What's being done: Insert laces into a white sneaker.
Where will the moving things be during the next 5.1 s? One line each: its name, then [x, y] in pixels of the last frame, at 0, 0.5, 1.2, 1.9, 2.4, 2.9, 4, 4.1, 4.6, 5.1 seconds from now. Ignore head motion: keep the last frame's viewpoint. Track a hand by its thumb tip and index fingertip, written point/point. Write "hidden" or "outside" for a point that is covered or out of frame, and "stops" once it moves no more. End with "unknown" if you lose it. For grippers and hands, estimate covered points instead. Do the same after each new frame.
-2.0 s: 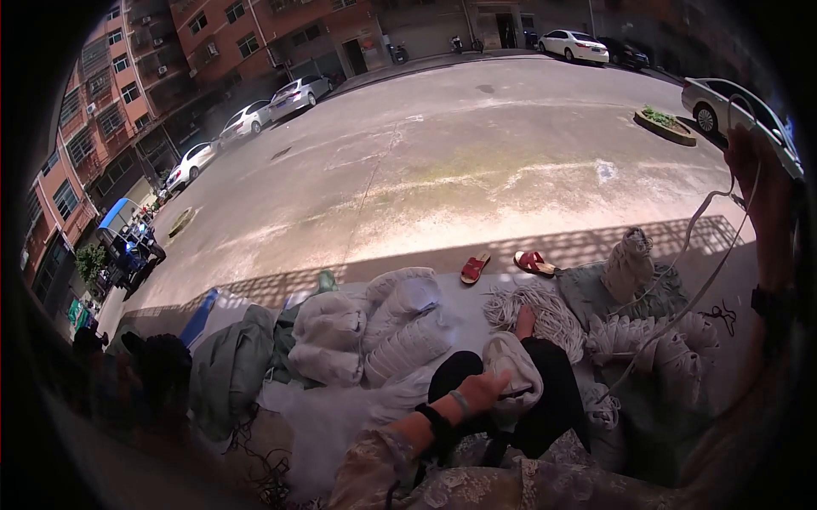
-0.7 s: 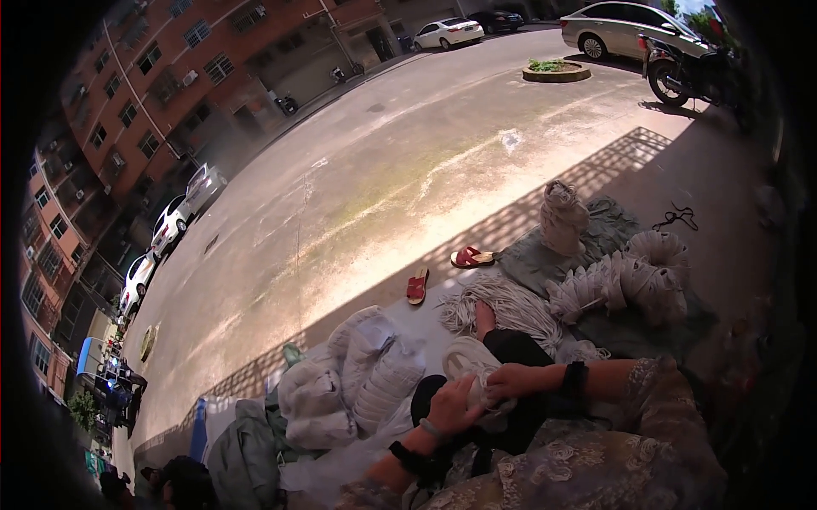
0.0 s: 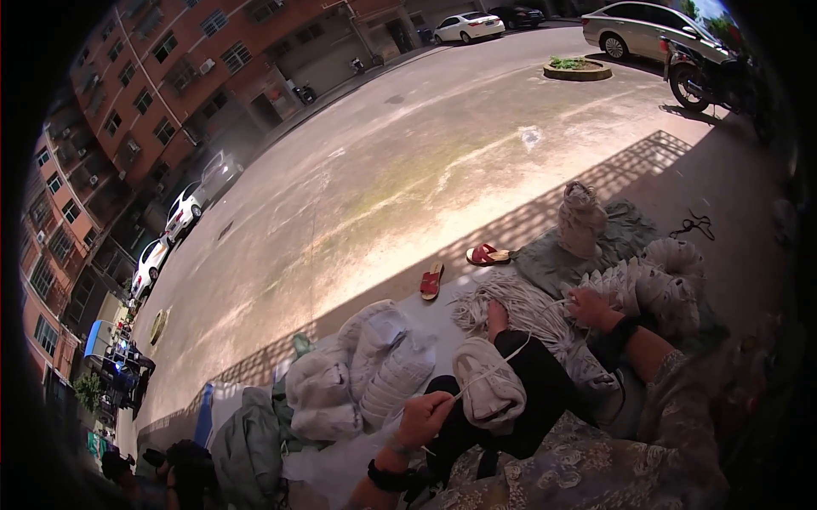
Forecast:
white shoelace: [500, 361] [493, 381] [493, 384] [496, 416] [509, 421] [478, 376] [479, 379] [480, 379] stops
left hand: [452, 402]/[452, 400] [467, 402]/[465, 402] [473, 407]/[471, 407] [480, 414]/[472, 402] [494, 418]/[494, 400] [472, 389]/[464, 388] [478, 386]/[471, 388] [479, 386]/[472, 388] stops
right hand: [567, 307]/[569, 294] [525, 356]/[530, 357] [514, 365]/[507, 354] [514, 412]/[514, 409] [527, 416]/[527, 415] [493, 373]/[492, 373] [496, 378]/[496, 375] stops

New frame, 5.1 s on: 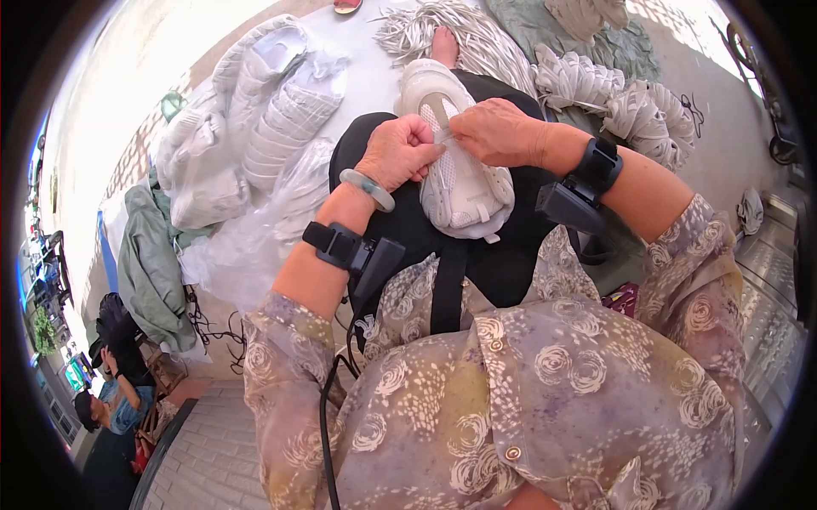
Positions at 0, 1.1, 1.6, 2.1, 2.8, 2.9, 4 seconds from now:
white shoelace: [447, 138] [453, 136] [451, 138] [459, 135] [435, 130] [432, 129] [409, 145]
left hand: [442, 149]/[431, 148] [450, 148]/[437, 150] [449, 150]/[433, 152] [449, 145]/[436, 148] [436, 146]/[428, 139] [435, 147]/[428, 139] [282, 234]/[272, 228]
right hand: [464, 138]/[471, 137] [471, 142]/[478, 140] [466, 147]/[470, 140] [477, 136]/[480, 132] [447, 133]/[446, 134] [444, 134]/[443, 136] [503, 124]/[499, 116]

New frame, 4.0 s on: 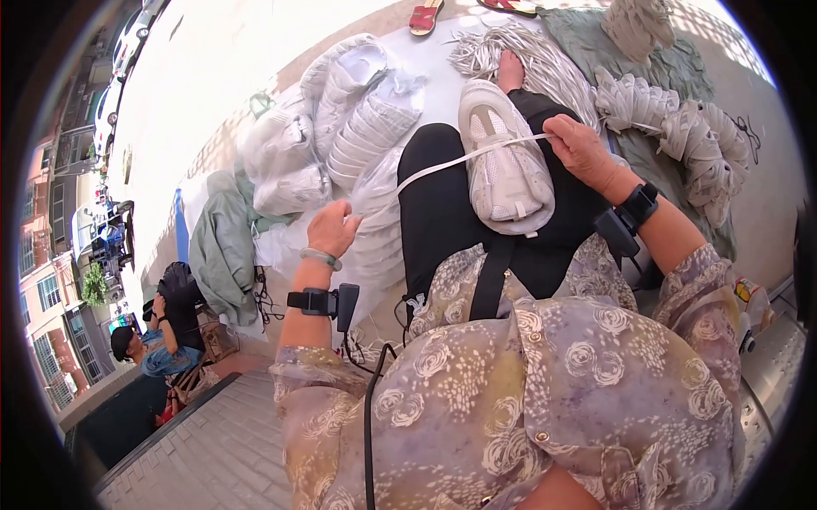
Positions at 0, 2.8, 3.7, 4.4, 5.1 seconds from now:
white shoelace: [472, 153] [508, 157] [505, 138] [501, 142] [488, 144]
left hand: [357, 221]/[349, 215] [211, 233]/[213, 246] [504, 168]/[503, 165] [504, 169]/[504, 161] [431, 155]/[433, 157]
right hand: [552, 137]/[548, 130] [762, 103]/[769, 118] [517, 134]/[517, 139] [514, 135]/[511, 128] [525, 151]/[525, 146]

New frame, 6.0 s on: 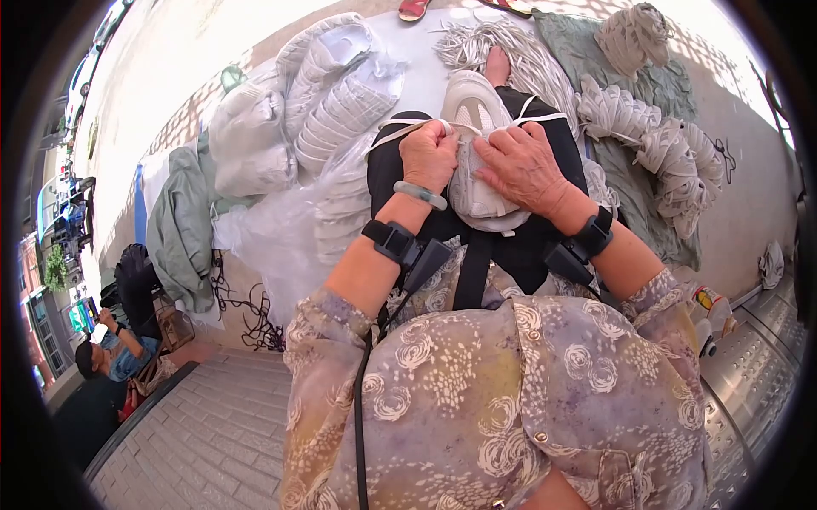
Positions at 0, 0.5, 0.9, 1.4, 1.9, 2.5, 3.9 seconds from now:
white shoelace: [465, 127] [468, 129] [458, 127] [457, 125] [456, 125] [447, 123] [547, 118]
left hand: [455, 133]/[454, 135] [465, 136]/[448, 134] [481, 170]/[459, 136] [459, 160]/[451, 156] [454, 163]/[451, 155] [444, 152]/[449, 143] [555, 41]/[531, 46]
right hand: [483, 174]/[482, 147] [487, 162]/[481, 147] [494, 151]/[482, 138] [480, 154]/[476, 138] [476, 161]/[477, 139] [473, 157]/[472, 138] [468, 155]/[467, 147]

